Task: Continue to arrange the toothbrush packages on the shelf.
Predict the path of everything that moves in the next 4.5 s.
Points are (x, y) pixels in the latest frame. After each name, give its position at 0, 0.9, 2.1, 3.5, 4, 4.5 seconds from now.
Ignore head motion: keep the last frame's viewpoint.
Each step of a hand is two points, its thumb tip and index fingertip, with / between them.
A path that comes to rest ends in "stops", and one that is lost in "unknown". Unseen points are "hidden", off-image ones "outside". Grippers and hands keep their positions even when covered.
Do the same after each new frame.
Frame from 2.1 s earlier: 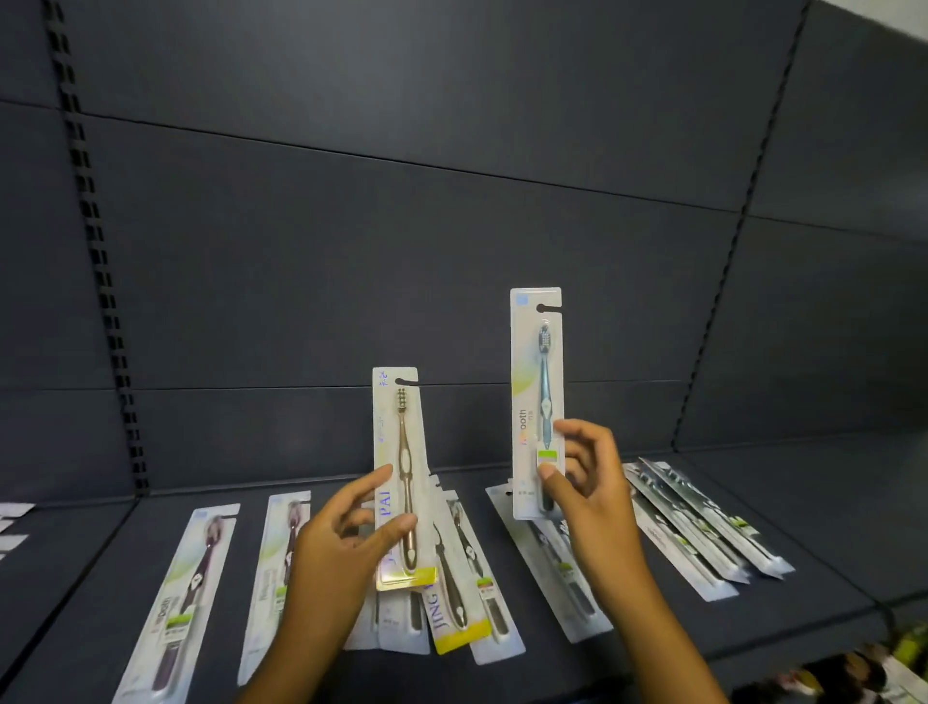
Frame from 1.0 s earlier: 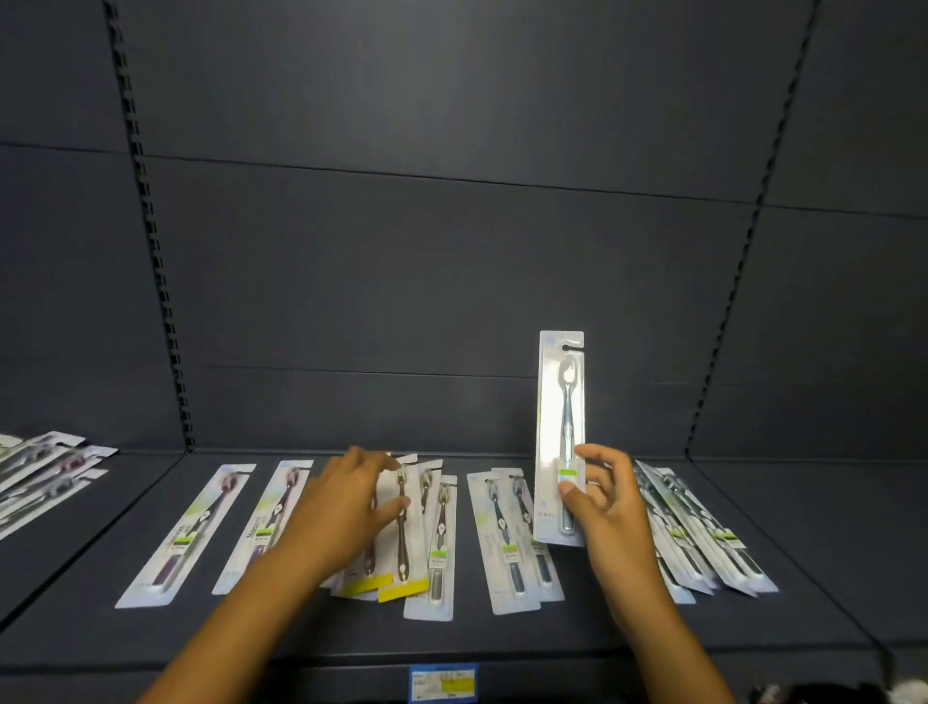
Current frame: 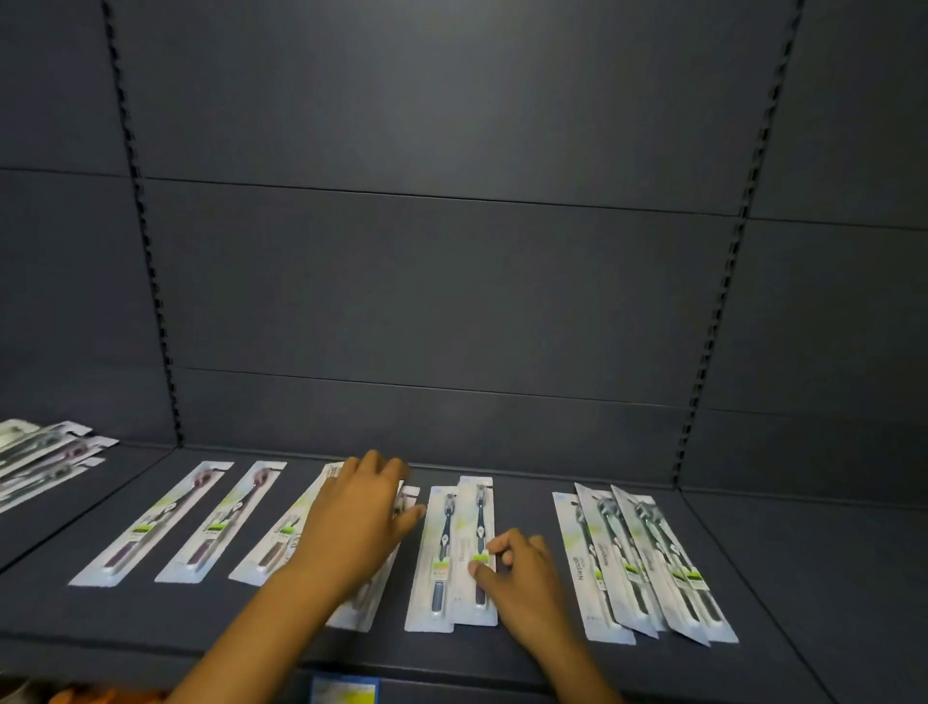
left hand: (429, 492)/(412, 455) outside outside outside outside outside
right hand: (472, 556)/(487, 547) (115, 560)/(153, 494) outside outside outside outside

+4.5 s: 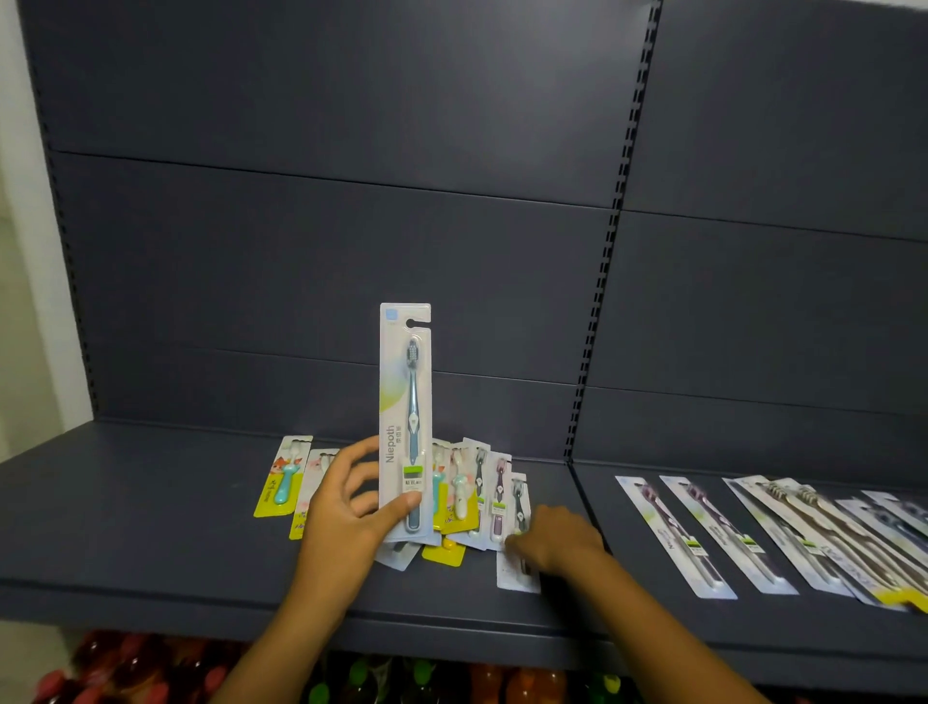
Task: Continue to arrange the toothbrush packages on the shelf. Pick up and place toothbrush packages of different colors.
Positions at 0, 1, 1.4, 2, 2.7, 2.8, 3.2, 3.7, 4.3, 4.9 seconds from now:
blue toothbrush in white pack: (407, 422) (616, 449) (838, 471) outside outside outside outside outside outside outside
green toothbrush in white pack: (518, 533) (718, 445) outside outside outside outside outside outside outside outside
left hand: (415, 497)/(391, 443) (629, 529)/(602, 450) (862, 561)/(827, 473) outside outside outside outside outside outside outside
right hand: (508, 536)/(531, 524) (740, 497)/(745, 466) outside outside outside outside outside outside outside outside

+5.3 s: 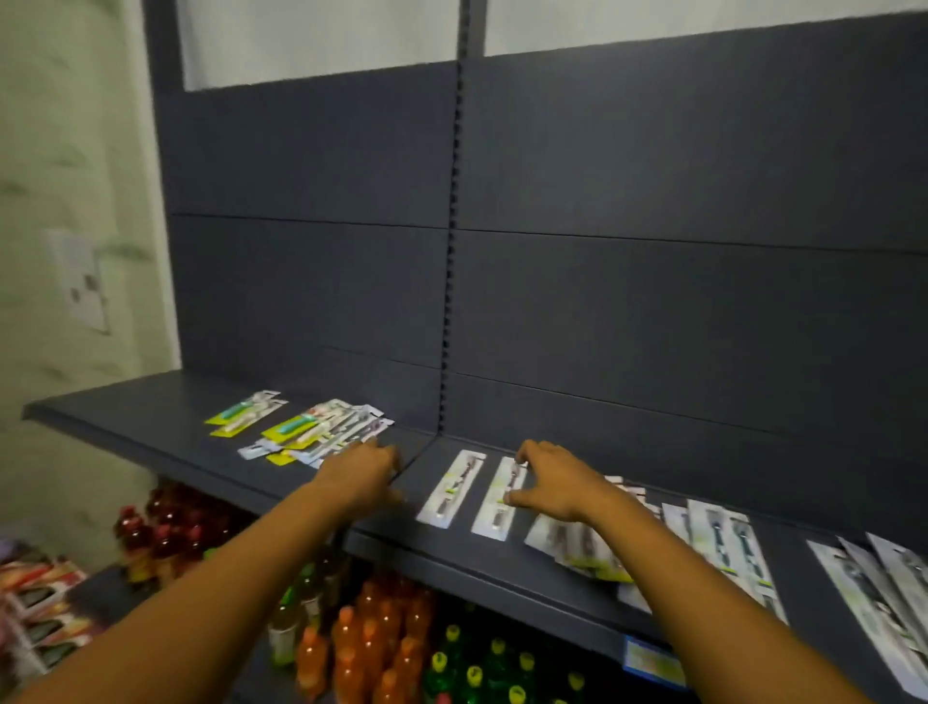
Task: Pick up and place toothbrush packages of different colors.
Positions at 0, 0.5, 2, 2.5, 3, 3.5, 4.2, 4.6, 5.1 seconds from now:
green toothbrush in white pack: hidden hidden (212, 395) (196, 351) (209, 330) (214, 339) (258, 341) (345, 349) (514, 407)
green toothbrush in white pack: hidden hidden (307, 422) (307, 422) (308, 419) (310, 424) (333, 356) (411, 363) (639, 447)
left hand: (407, 496)/(398, 462) (226, 480)/(220, 454) (199, 402)/(199, 395) (181, 376)/(176, 360) (206, 379)/(205, 362) (207, 391)/(205, 372) (251, 393)/(253, 369) (338, 412)/(331, 358) (523, 500)/(510, 415)
right hand: (503, 493)/(518, 457) (324, 468)/(345, 440) (312, 413)/(330, 399) (320, 416)/(335, 404) (310, 425)/(322, 429) (313, 427)/(327, 431) (343, 380)/(346, 361) (419, 404)/(431, 376) (648, 518)/(660, 472)

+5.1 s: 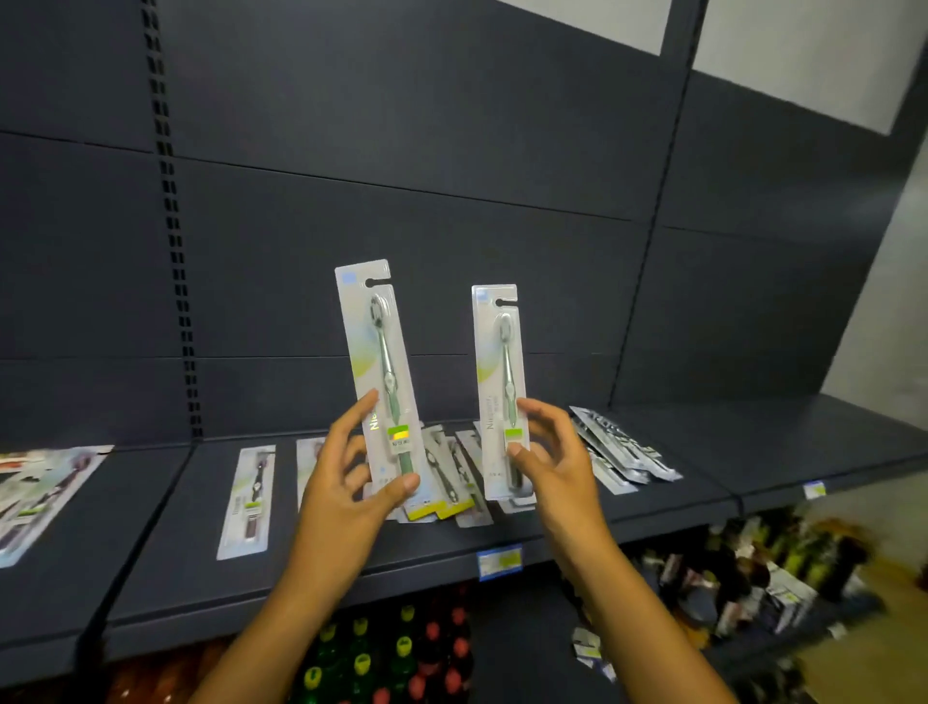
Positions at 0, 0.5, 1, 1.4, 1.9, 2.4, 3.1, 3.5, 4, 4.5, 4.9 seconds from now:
green toothbrush in white pack: (383, 385) (560, 375) (617, 367) (615, 405) (627, 431) (616, 441) hidden hidden hidden hidden hidden
green toothbrush in white pack: (502, 392) (632, 386) (668, 358) (663, 396) (646, 433) (651, 433) hidden hidden hidden hidden hidden
left hand: (414, 479)/(381, 395) (578, 447)/(557, 383) (634, 415)/(613, 367) (632, 441)/(609, 406) (641, 448)/(624, 442) (613, 446)/(595, 433) (278, 672)/(202, 638) outside outside outside outside
right hand: (515, 450)/(516, 408) (641, 433)/(643, 397) (671, 388)/(673, 363) (662, 414)/(660, 394) (644, 441)/(640, 433) (640, 428)/(631, 411) (385, 574)/(362, 510) (177, 617)/(165, 538) outside/(15, 512) outside outside/(6, 472)

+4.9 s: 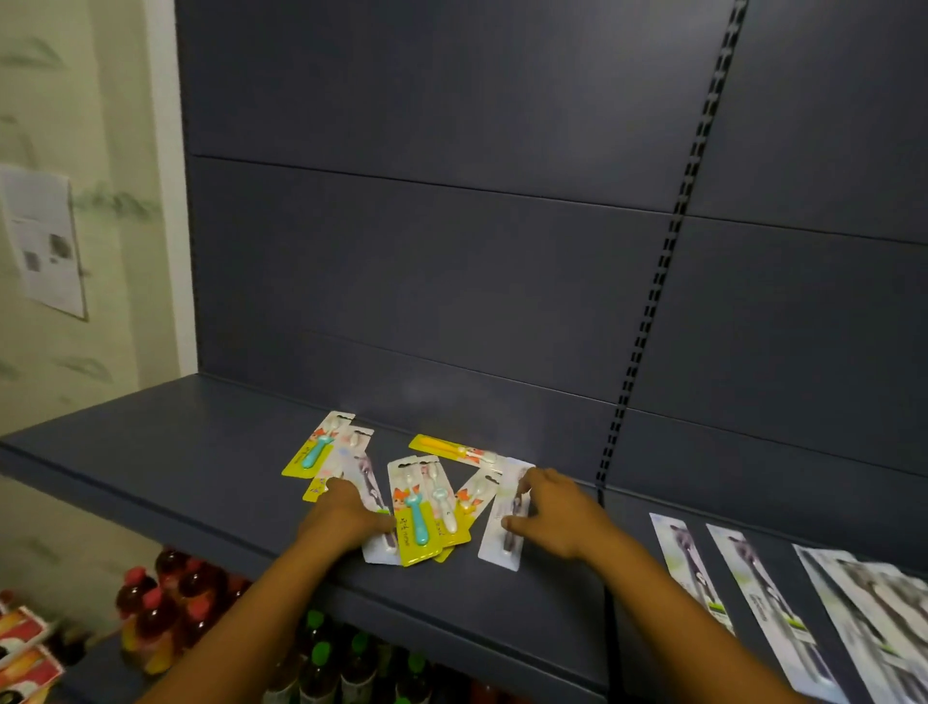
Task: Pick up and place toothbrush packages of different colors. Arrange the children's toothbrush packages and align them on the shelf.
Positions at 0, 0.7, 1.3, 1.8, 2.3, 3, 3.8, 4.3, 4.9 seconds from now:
purple toothbrush in white pack: (370, 504) (391, 426) (467, 429) (632, 437) (756, 488) (716, 583) (724, 594) stops
purple toothbrush in white pack: (508, 514) (509, 513) (551, 464) (738, 421) (875, 495) (800, 542) (758, 574) (767, 584) (754, 573)
left hand: (395, 519)/(359, 509) (391, 494)/(376, 458) (466, 498)/(452, 459) (645, 516)/(628, 472) (795, 576)/(764, 525) (763, 613)/(726, 578) (671, 521)/(645, 484) (661, 532)/(635, 490) (486, 558)/(462, 524)
right hand: (501, 515)/(518, 483) (495, 522)/(517, 516) (575, 490)/(585, 478) (766, 493)/(784, 469) (905, 565)/(926, 536) (826, 573)/(825, 545) (786, 590)/(778, 571) (777, 584)/(774, 536) (631, 574)/(630, 511)

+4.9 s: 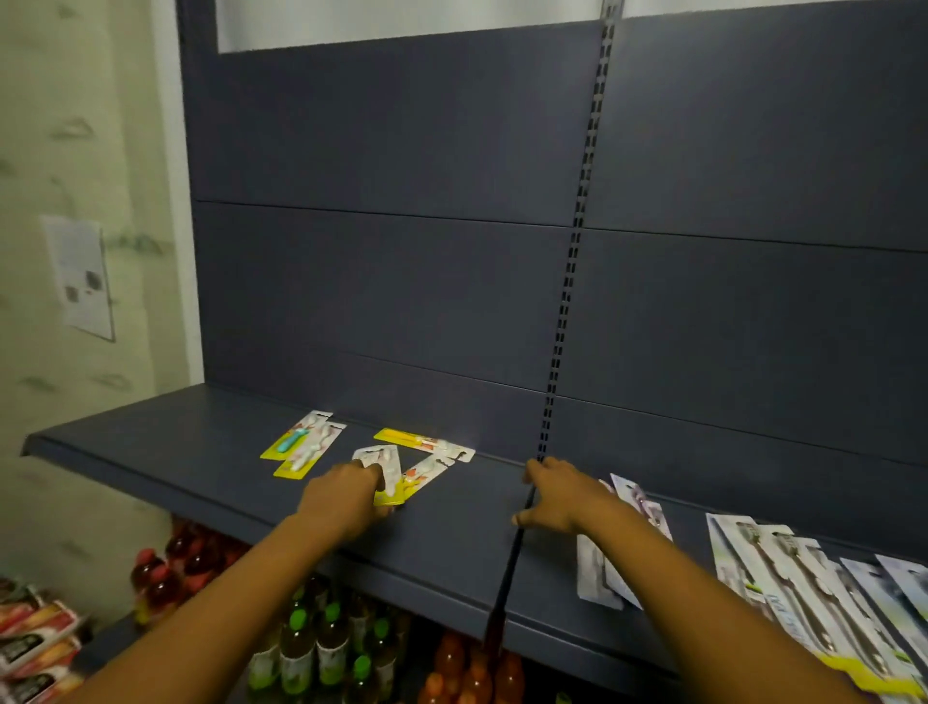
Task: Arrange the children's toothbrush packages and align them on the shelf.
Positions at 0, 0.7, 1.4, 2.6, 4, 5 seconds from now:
teal children's toothbrush in yellow pack: (367, 467) (354, 484) (335, 473) (383, 416) outside outside
white children's toothbrush in yellow pack: (390, 473) (390, 473) (390, 473) (450, 432) outside outside
left hand: (397, 504)/(383, 481) (363, 474)/(343, 471) (337, 476)/(330, 454) (380, 437)/(377, 407) outside outside
right hand: (512, 516)/(526, 471) (400, 468)/(427, 448) (405, 464)/(425, 449) (463, 451)/(462, 430) outside outside

